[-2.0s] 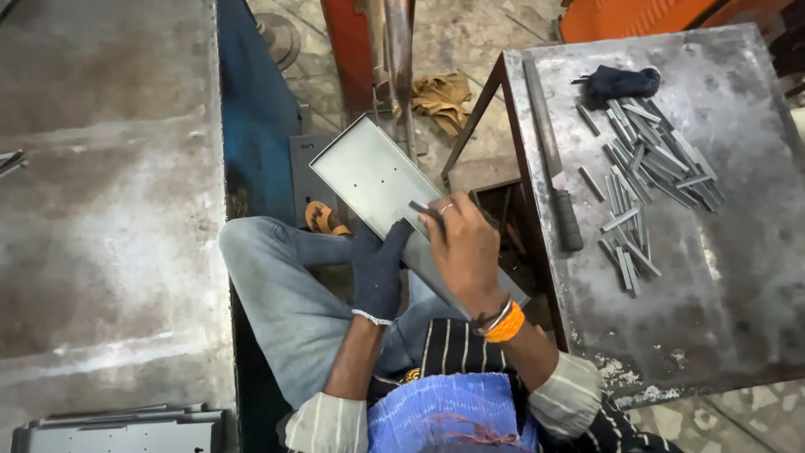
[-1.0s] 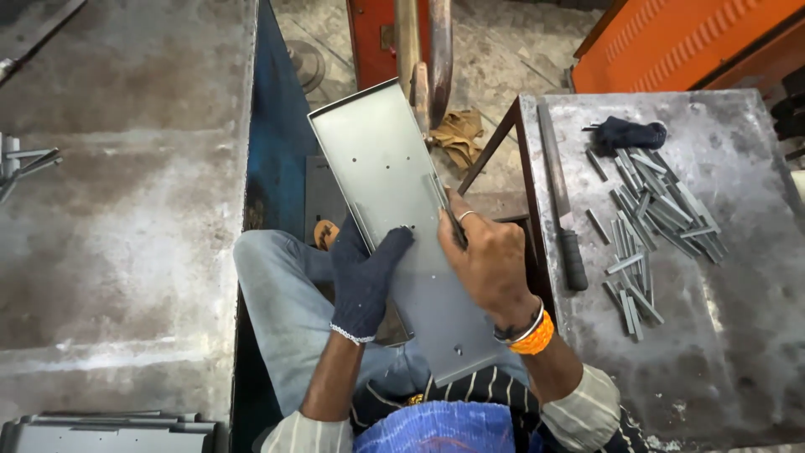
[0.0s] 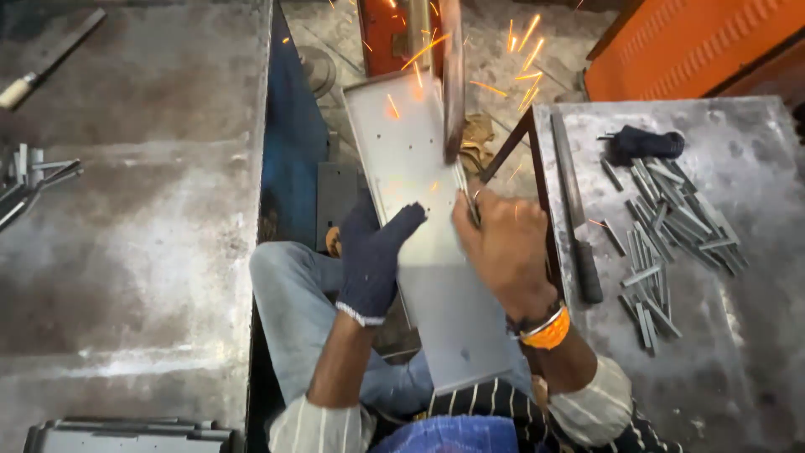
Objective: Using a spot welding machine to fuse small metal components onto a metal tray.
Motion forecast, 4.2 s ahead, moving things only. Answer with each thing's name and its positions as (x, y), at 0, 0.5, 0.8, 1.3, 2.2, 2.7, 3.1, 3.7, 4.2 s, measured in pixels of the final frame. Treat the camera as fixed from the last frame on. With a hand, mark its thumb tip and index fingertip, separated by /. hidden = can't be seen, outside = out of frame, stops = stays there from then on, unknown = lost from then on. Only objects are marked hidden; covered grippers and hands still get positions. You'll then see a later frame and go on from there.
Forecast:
gray metal tray: (425, 233) (409, 176) (408, 176) (423, 204) (135, 443) stops
gray metal tray: hidden (109, 267) (109, 267) (109, 267) (109, 267) (109, 267) (199, 279) (224, 246) (387, 283)
small flat metal plate: (470, 209) (464, 189) (461, 195) (470, 211) (286, 380) (322, 348) (345, 336) (350, 315) (465, 235)
small metal strip: (458, 179) (450, 150) (446, 150) (459, 178) hidden hidden hidden hidden hidden
left hand: (415, 210)/(412, 192) (399, 144)/(397, 129) (399, 146)/(400, 130) (406, 194)/(405, 181) outside (249, 271)/(207, 266) (260, 275)/(198, 239) (256, 248)/(180, 221) (359, 241)/(362, 232)
right hand: (457, 197)/(471, 188) (454, 192)/(466, 192) (452, 196)/(467, 199) (455, 218)/(474, 215) (294, 377)/(310, 376) (339, 347)/(345, 349) (359, 333)/(366, 337) (365, 315)/(369, 322) (468, 255)/(465, 241)

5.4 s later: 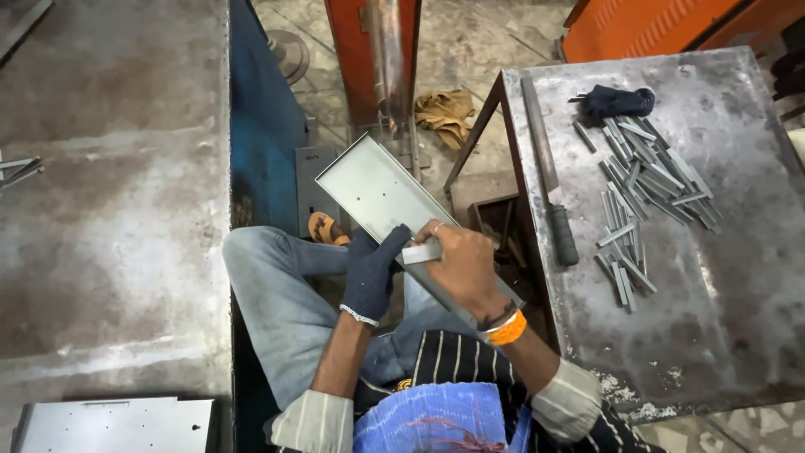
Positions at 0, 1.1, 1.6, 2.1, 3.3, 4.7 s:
gray metal tray: (413, 233) (362, 242) (357, 199) (356, 187) (347, 160) outside
small flat metal plate: (421, 253) (428, 218) (433, 181) (428, 165) (435, 181) (190, 375)
small metal strip: hidden (411, 191) (413, 141) (412, 139) (413, 137) hidden
left hand: (400, 232)/(400, 225) (378, 232)/(381, 220) (383, 188)/(368, 161) (375, 173)/(368, 151) (362, 124)/(357, 105) (110, 407)/(45, 435)
right hand: (419, 249)/(421, 239) (416, 214)/(422, 191) (418, 167)/(427, 154) (411, 156)/(434, 173) (424, 174)/(437, 173) (199, 380)/(215, 370)

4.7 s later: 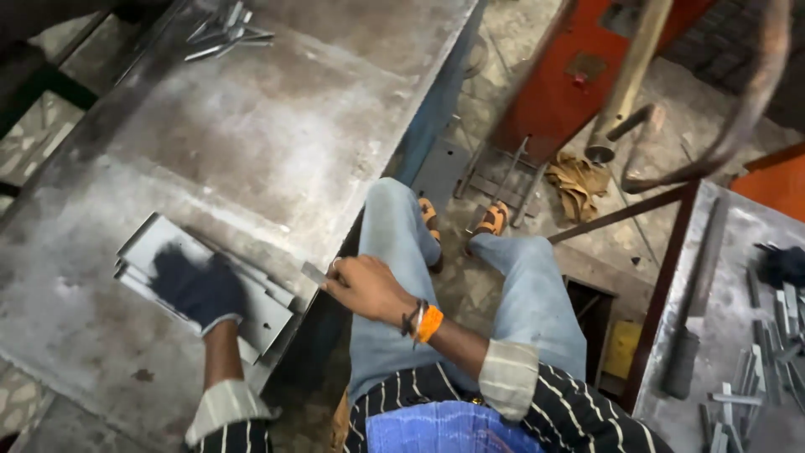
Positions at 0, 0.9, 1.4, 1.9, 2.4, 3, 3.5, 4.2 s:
gray metal tray: (208, 287) (148, 324) (147, 320) hidden hidden hidden hidden hidden
gray metal tray: hidden (285, 130) (299, 133) (330, 176) (353, 153) (524, 268) (586, 287) (593, 288)
small flat metal plate: (317, 276) (317, 253) (380, 191) (412, 194) (514, 239) hidden hidden (589, 290)
small metal strip: hidden hidden hidden hidden hidden hidden (645, 296) (583, 276)
left hand: (219, 255)/(170, 245) (211, 284)/(190, 296) (338, 159)/(331, 158) (365, 187)/(312, 147) (364, 155)/(353, 164) (510, 235)/(506, 230) (556, 265)/(558, 255) (560, 278)/(562, 272)
right hand: (324, 285)/(334, 284) (303, 256)/(312, 263) (380, 190)/(381, 203) (412, 192)/(413, 207) (517, 243)/(512, 240) (721, 398)/(732, 417) (651, 319)/(656, 322) (582, 295)/(590, 275)

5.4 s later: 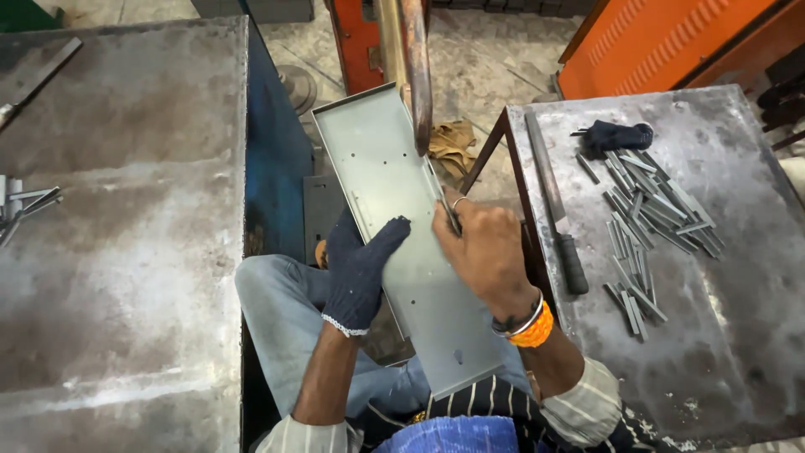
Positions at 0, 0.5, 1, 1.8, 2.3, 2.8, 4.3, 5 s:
gray metal tray: (407, 239) (410, 233) (395, 230) (375, 168) (397, 229) (240, 375) outside outside
small flat metal plate: (450, 216) (449, 210) (452, 214) (457, 223) (460, 228) hidden (388, 286) (571, 229)
left hand: (401, 225)/(391, 202) (399, 218)/(389, 192) (398, 198)/(393, 180) (383, 149)/(382, 132) (391, 187)/(394, 169) (255, 333)/(247, 317) (287, 285)/(283, 275) (398, 277)/(389, 267)
right hand: (435, 209)/(444, 195) (432, 204)/(443, 198) (432, 207)/(454, 208) (438, 188)/(444, 169) (448, 222)/(462, 225) (313, 335)/(336, 335) (392, 291)/(388, 287) (557, 241)/(582, 243)

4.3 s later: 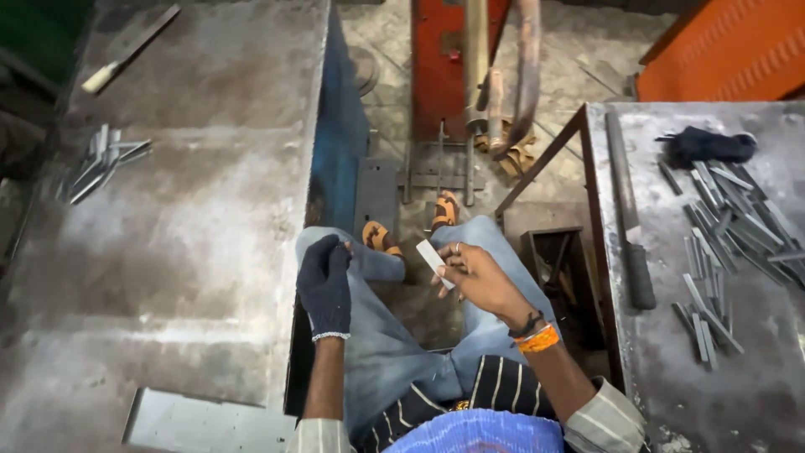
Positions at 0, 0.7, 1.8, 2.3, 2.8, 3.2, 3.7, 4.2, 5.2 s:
long file with black handle: (629, 214) (621, 206) (529, 188) (517, 200) (509, 161) (498, 195) (506, 222) (504, 235) (499, 223)
small flat metal plate: (435, 264) (629, 235) (538, 234) (540, 238) (535, 194) (518, 199) (527, 216) (524, 231) (520, 216)
left hand: (339, 251)/(336, 241) (446, 257)/(437, 247) (493, 64)/(516, 66) (490, 68)/(510, 72) (483, 31)/(503, 49) (484, 60)/(500, 63) (486, 91)/(503, 95) (476, 109)/(500, 107) (482, 100)/(503, 105)
right hand: (439, 270)/(435, 265) (610, 245)/(639, 250) (510, 248)/(490, 227) (510, 234)/(498, 259) (503, 192)/(494, 223) (492, 192)/(478, 210) (502, 200)/(488, 214) (499, 213)/(484, 225) (498, 205)/(480, 227)

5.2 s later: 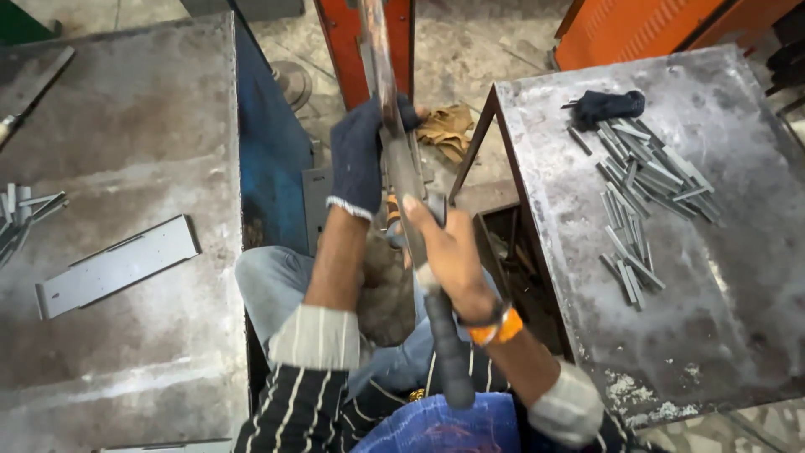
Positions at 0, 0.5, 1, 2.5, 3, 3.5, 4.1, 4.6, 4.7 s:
gray metal tray: (117, 267) (117, 267) (117, 267) (117, 267) (178, 317) (180, 269) (397, 263) (447, 255) (445, 257)
long file with black handle: (413, 220) (456, 201) (563, 182) (534, 177) stops
small flat metal plate: (435, 209) (475, 181) hidden (271, 267) (259, 257) (262, 244) (448, 223) (561, 211) (587, 208)
left hand: (378, 104)/(401, 105) (348, 113)/(357, 106) (402, 292)/(400, 290) (143, 275)/(130, 275) (186, 273)/(107, 297) (159, 230)/(139, 229) (381, 230)/(384, 223) (439, 220)/(440, 211) (435, 217)/(440, 212)
right hand: (410, 203)/(401, 227) (449, 180)/(446, 194) (559, 187)/(571, 190) (256, 269)/(272, 280) (250, 258)/(261, 275) (245, 249)/(250, 249) (462, 221)/(460, 235) (599, 213)/(613, 213) (593, 215)/(606, 215)

